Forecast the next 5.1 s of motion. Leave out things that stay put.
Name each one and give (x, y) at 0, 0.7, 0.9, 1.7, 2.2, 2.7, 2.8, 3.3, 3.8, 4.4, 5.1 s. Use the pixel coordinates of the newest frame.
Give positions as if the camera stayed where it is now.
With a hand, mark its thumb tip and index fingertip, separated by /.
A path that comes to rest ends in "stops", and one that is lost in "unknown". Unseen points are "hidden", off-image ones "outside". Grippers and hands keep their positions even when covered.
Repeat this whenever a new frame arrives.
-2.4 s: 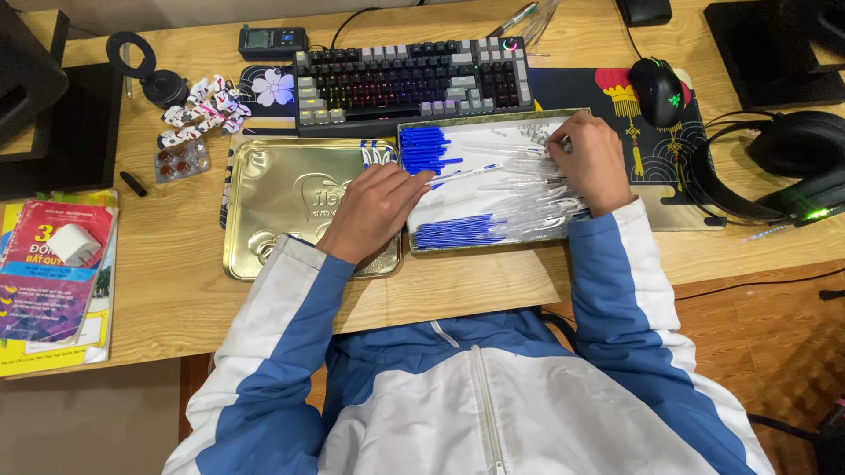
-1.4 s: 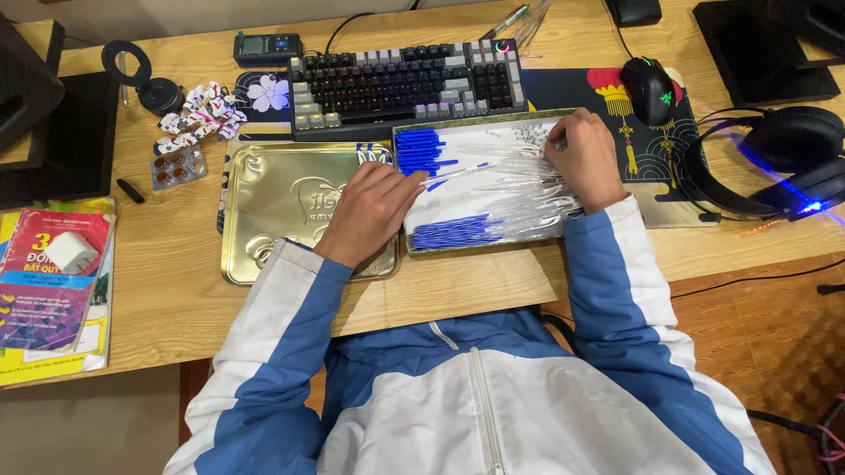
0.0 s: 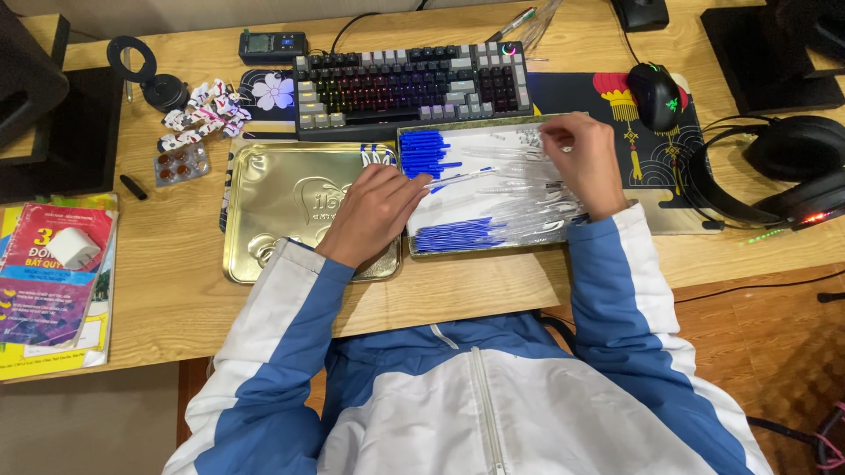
clear pen barrel with white end: (462, 177) (462, 171) (463, 169) (464, 169) (462, 167) (460, 180) (460, 181) (454, 160) stops
thin blue ink refill: hidden hidden hidden hidden hidden hidden hidden hidden hidden (482, 222) (530, 152)
left hand: (422, 193)/(427, 184) (417, 189)/(428, 180) (418, 187)/(428, 178) (416, 185)/(425, 182) (415, 185)/(423, 181) (413, 191)/(426, 180) (415, 192)/(425, 184) (413, 188)/(420, 181) (411, 185)/(418, 176) stops
right hand: (545, 141)/(541, 129) (508, 150)/(510, 142) (514, 145)/(514, 140) (519, 151)/(520, 148) (510, 158)/(509, 150) (500, 176)/(497, 169) (500, 177)/(497, 165) (489, 193)/(479, 146) (464, 243)/(455, 229) (467, 231)/(464, 229) (581, 127)/(579, 127)

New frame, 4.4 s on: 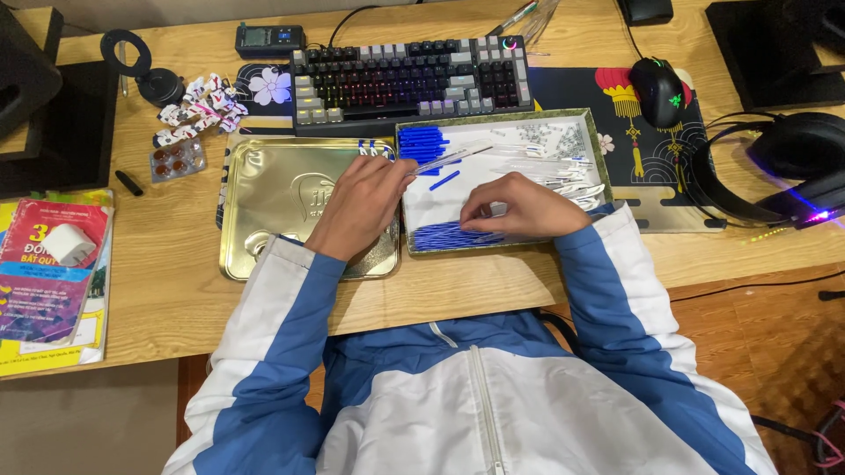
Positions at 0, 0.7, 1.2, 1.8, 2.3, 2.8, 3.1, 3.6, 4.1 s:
thin blue ink refill: (481, 219) (530, 147) (544, 121) (542, 123) (504, 143) hidden hidden hidden hidden
short blue pen plunger: (445, 179) (445, 179) (445, 179) (445, 179) (445, 179) (445, 179) (447, 189) (462, 196) (468, 191)
right hand: (466, 228)/(462, 226) (582, 122)/(581, 122) (602, 101)/(594, 104) (604, 102)/(596, 102) (552, 122)/(551, 124) (462, 201)/(453, 190) (457, 208)/(450, 196) (467, 199)/(463, 194) (465, 196)/(464, 190)

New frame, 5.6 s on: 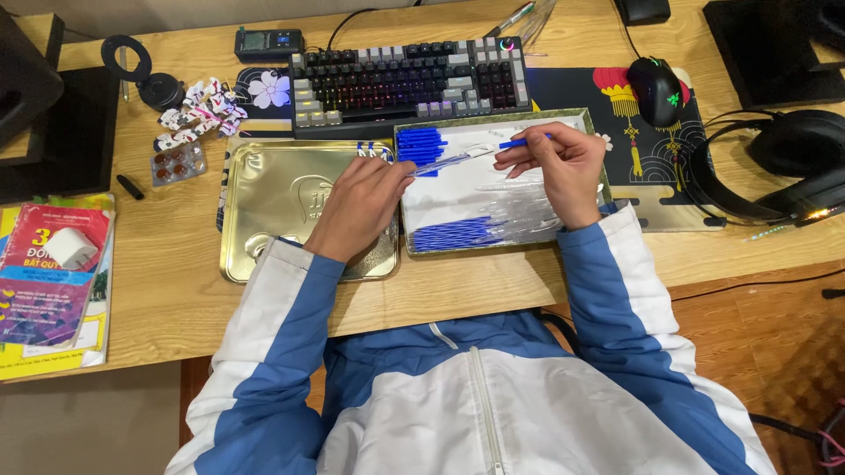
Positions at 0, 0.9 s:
right hand: (530, 129)/(515, 137) (513, 136)/(498, 152)

